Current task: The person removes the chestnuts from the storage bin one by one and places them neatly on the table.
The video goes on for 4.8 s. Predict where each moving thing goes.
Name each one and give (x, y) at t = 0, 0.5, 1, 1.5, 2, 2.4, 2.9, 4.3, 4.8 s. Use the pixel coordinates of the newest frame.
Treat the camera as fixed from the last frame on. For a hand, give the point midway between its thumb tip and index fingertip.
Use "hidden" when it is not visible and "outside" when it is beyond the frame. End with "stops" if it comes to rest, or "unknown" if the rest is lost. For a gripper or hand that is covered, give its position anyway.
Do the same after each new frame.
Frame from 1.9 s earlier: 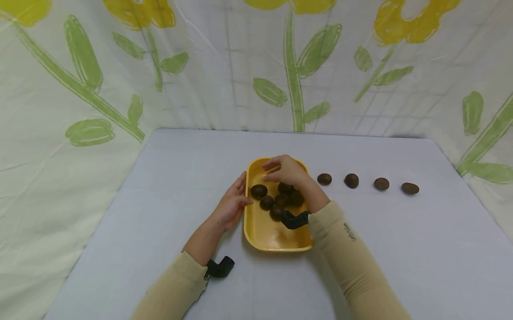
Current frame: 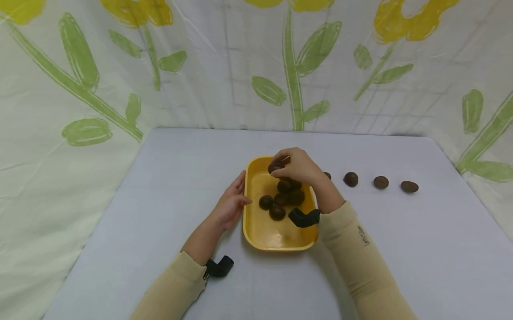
brown chestnut: (276, 168) (308, 167) (327, 180) (331, 194) (329, 201) stops
right hand: (268, 169) (299, 168) (319, 181) (324, 193) (322, 200) (322, 200) (323, 194) (272, 170) (258, 183)

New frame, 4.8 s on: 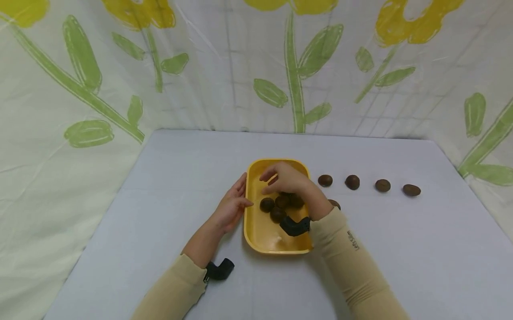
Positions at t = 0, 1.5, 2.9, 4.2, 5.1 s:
brown chestnut: (267, 205) (269, 194) (360, 193) (357, 207) (358, 207)
right hand: (259, 185) (263, 194) (354, 191) (351, 205) (350, 184)

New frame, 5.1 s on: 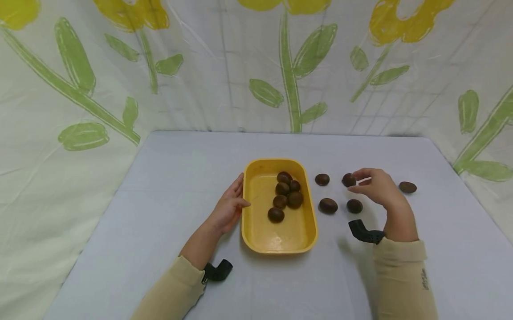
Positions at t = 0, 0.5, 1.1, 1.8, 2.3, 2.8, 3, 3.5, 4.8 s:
brown chestnut: (282, 188) (282, 188) (282, 188) (282, 188) (282, 190) (278, 186) (278, 183) (284, 177) (377, 183)
right hand: (346, 182) (315, 163) (279, 165) (273, 178) (270, 192) (269, 187) (269, 184) (283, 177) (370, 180)

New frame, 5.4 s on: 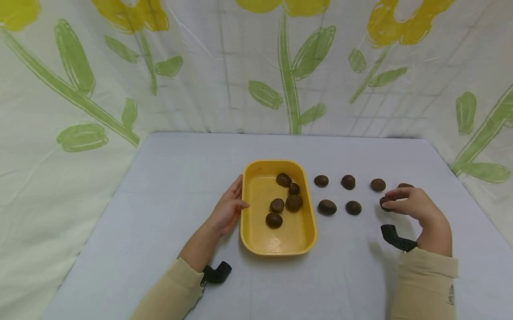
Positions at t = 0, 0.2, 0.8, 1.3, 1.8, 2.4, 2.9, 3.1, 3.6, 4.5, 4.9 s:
brown chestnut: (284, 180) (284, 180) (284, 180) (284, 180) (284, 180) (284, 180) (284, 180) (284, 180) (283, 180) (279, 182) (272, 188)
right hand: (380, 200) (378, 205) (376, 208) (376, 207) (383, 191) (352, 174) (304, 164) (294, 165) (274, 173) (273, 186) (267, 188)

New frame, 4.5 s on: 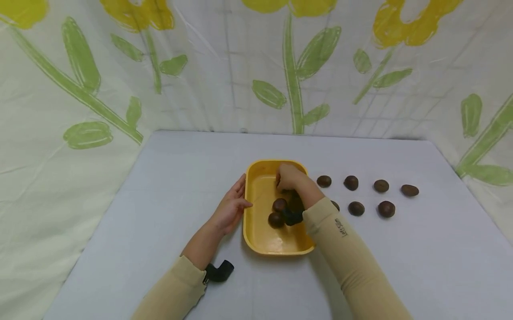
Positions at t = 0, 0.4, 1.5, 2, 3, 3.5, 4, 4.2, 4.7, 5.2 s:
brown chestnut: (282, 182) (274, 188) (293, 176) (324, 175) (392, 194) (412, 205) (416, 212) stops
right hand: (276, 186) (270, 187) (288, 176) (319, 175) (387, 192) (403, 202) (411, 211) (412, 211) (416, 209) (407, 190)

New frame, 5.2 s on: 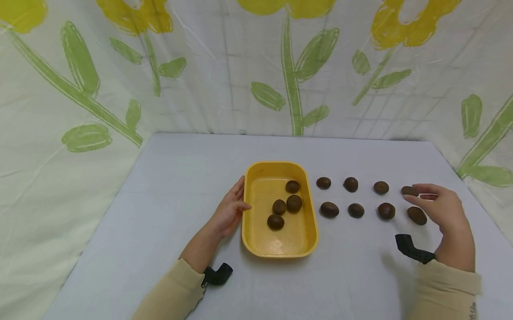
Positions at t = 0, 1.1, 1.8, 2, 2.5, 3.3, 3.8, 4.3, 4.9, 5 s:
brown chestnut: (279, 207) (279, 207) (279, 207) (279, 207) (279, 206) (276, 191) (287, 188) (314, 193) (339, 221) (340, 225)
right hand: (407, 191) (313, 166) (275, 182) (270, 188) (268, 206) (267, 200) (276, 191) (305, 195) (331, 223) (333, 227)

